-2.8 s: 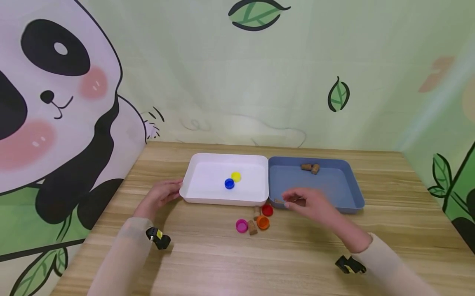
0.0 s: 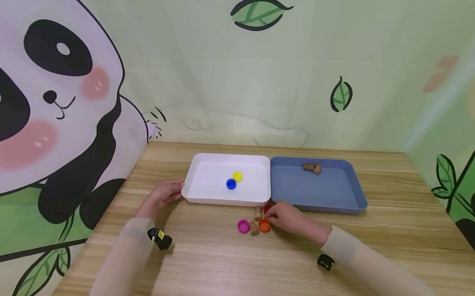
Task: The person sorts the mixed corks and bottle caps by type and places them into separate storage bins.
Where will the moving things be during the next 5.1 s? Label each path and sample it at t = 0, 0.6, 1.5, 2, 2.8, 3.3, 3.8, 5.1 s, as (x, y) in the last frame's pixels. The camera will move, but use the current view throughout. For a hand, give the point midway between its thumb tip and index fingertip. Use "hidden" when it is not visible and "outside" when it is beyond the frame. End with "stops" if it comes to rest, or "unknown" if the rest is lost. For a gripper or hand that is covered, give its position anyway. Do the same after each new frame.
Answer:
orange bottle cap: (264, 226) (264, 227) (268, 212) (274, 187) (276, 160) (271, 145) (264, 138) (245, 155)
right hand: (261, 215) (261, 217) (265, 204) (271, 181) (272, 156) (268, 142) (262, 136) (243, 153)

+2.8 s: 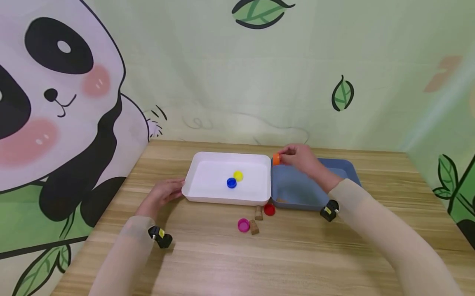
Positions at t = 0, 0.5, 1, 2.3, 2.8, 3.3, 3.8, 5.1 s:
orange bottle cap: (276, 160) (272, 144) (264, 137) (245, 154) (246, 164) (247, 168) (250, 172) (246, 173)
right hand: (272, 155) (268, 141) (263, 136) (244, 152) (245, 161) (248, 165) (252, 166) (248, 155)

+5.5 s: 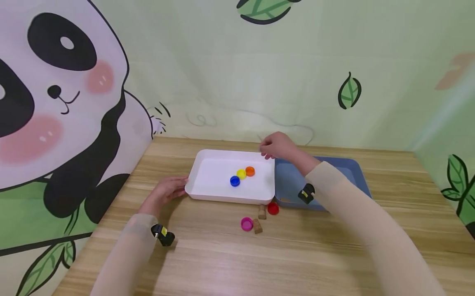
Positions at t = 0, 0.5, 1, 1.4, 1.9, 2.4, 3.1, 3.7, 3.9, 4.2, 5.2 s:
brown cork: (257, 225) (257, 225) (257, 225) (257, 225) (257, 225) (257, 225) (256, 226) (259, 227) (260, 226) (264, 222) (294, 201)
right hand: (255, 151) (263, 175) (272, 193) (271, 205) (262, 214) (255, 219) (252, 220) (255, 221) (256, 220) (260, 216) (288, 197)

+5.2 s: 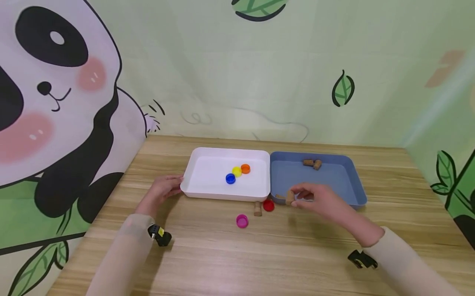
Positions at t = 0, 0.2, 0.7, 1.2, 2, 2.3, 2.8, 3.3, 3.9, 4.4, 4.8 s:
brown cork: (289, 197) (294, 194) (302, 186) (311, 167) (325, 145) (325, 141) (330, 138) (333, 143) (332, 153) (329, 162) (327, 168)
right hand: (283, 194) (287, 191) (296, 184) (304, 166) (317, 145) (318, 141) (321, 138) (324, 143) (324, 152) (320, 161) (319, 164)

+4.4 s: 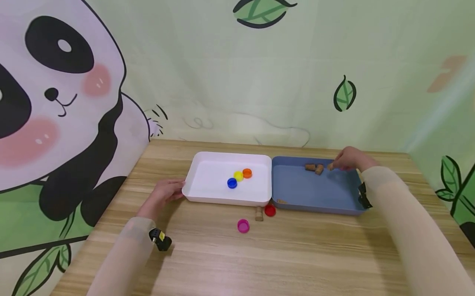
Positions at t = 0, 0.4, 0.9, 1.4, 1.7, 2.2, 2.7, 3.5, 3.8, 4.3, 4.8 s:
brown cork: (331, 166) (329, 172) (328, 175) (328, 176) (329, 176) (328, 176) (325, 173) stops
right hand: (323, 165) (321, 169) (320, 172) stops

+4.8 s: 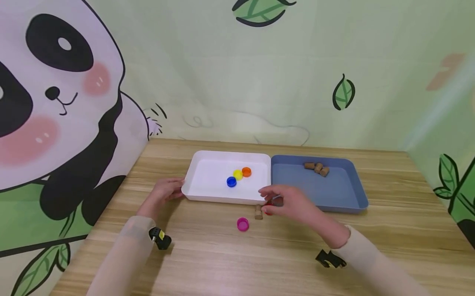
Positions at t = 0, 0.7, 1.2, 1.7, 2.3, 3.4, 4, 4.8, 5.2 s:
pink bottle cap: (243, 224) (243, 224) (243, 224) (243, 223) (243, 220) (248, 195) (248, 178) (253, 154) (258, 140)
right hand: (256, 197) (244, 213) (241, 216) (239, 218) (238, 213) (244, 193) (244, 176) (248, 155) (254, 143)

